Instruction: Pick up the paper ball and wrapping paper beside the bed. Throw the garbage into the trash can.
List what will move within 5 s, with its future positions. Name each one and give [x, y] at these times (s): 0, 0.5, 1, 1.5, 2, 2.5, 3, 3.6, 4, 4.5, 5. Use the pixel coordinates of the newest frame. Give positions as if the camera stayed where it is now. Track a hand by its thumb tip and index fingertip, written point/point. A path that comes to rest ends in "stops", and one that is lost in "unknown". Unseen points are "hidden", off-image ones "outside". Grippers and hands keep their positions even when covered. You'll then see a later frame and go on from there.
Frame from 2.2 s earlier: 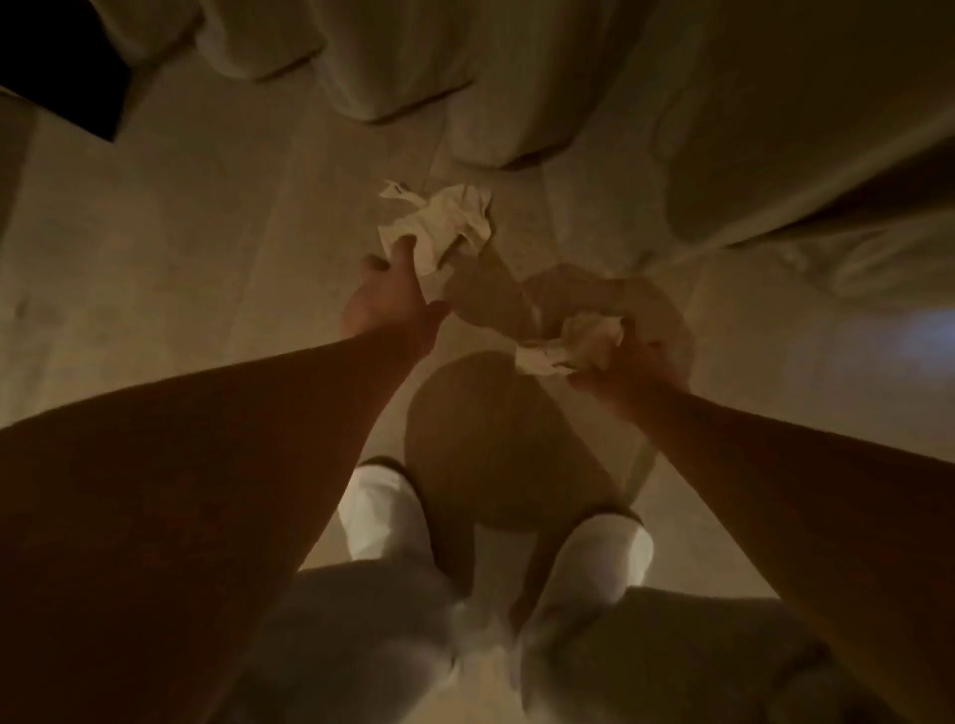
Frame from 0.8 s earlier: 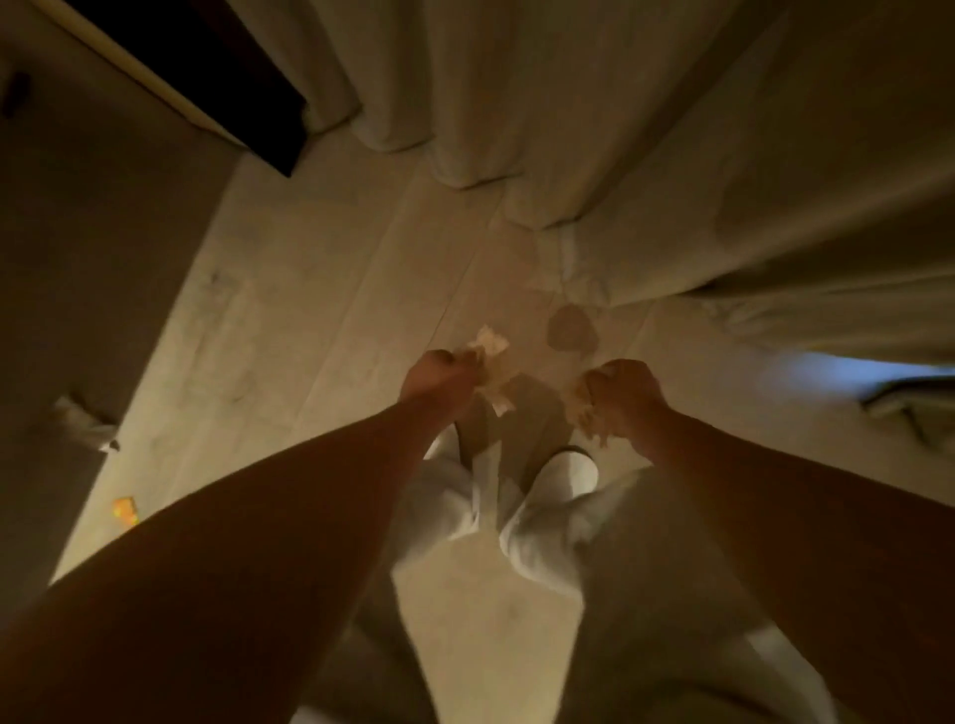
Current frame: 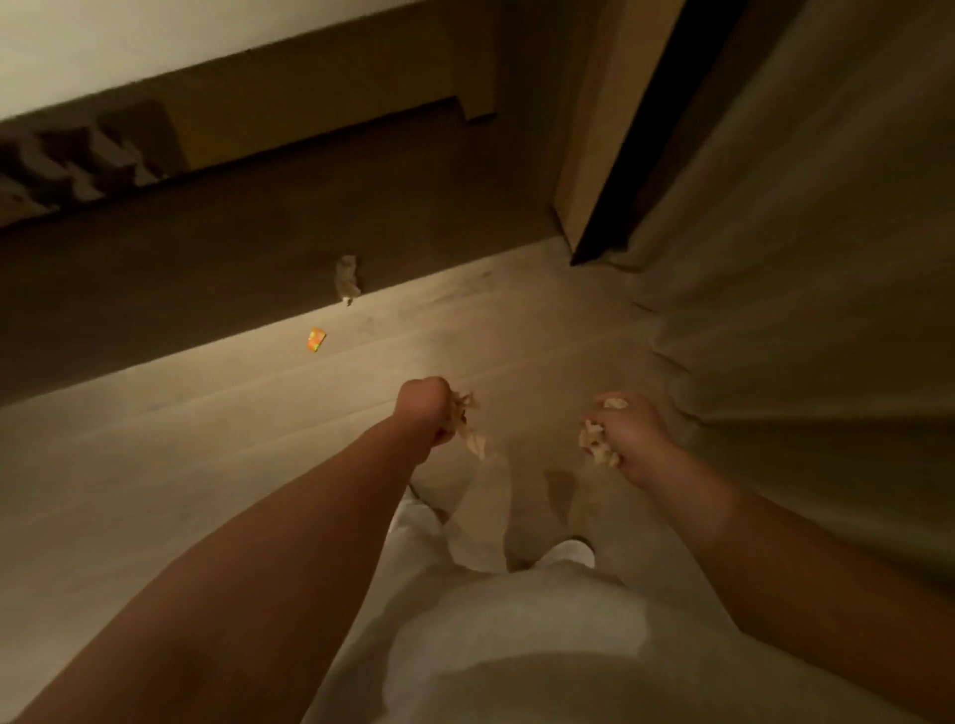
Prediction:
crumpled paper ball: [467, 421] [216, 382] [244, 357] hidden hidden hidden [166, 385] outside outside outside outside
crumpled paper ball: [600, 439] [379, 332] [360, 280] hidden hidden hidden hidden [3, 581] outside outside outside
orange wrapper: [316, 339] [316, 339] [316, 339] [316, 339] [321, 338] [305, 349] [150, 385] outside outside outside outside
crumpled paper ball: [348, 278] [348, 278] [348, 278] [348, 278] [341, 278] [337, 309] [235, 323] outside outside outside outside
left hand: [440, 401]/[455, 402] [206, 381]/[214, 380] [226, 355]/[240, 353] [292, 348]/[295, 348] [323, 338]/[309, 336] [309, 353]/[315, 351] [168, 387]/[164, 382] outside outside outside outside
right hand: [582, 424]/[586, 415] [365, 316]/[368, 325] [336, 286]/[348, 284] [333, 298]/[341, 282] [339, 298]/[344, 274] [331, 302]/[335, 298] [198, 317]/[232, 311] outside outside outside outside

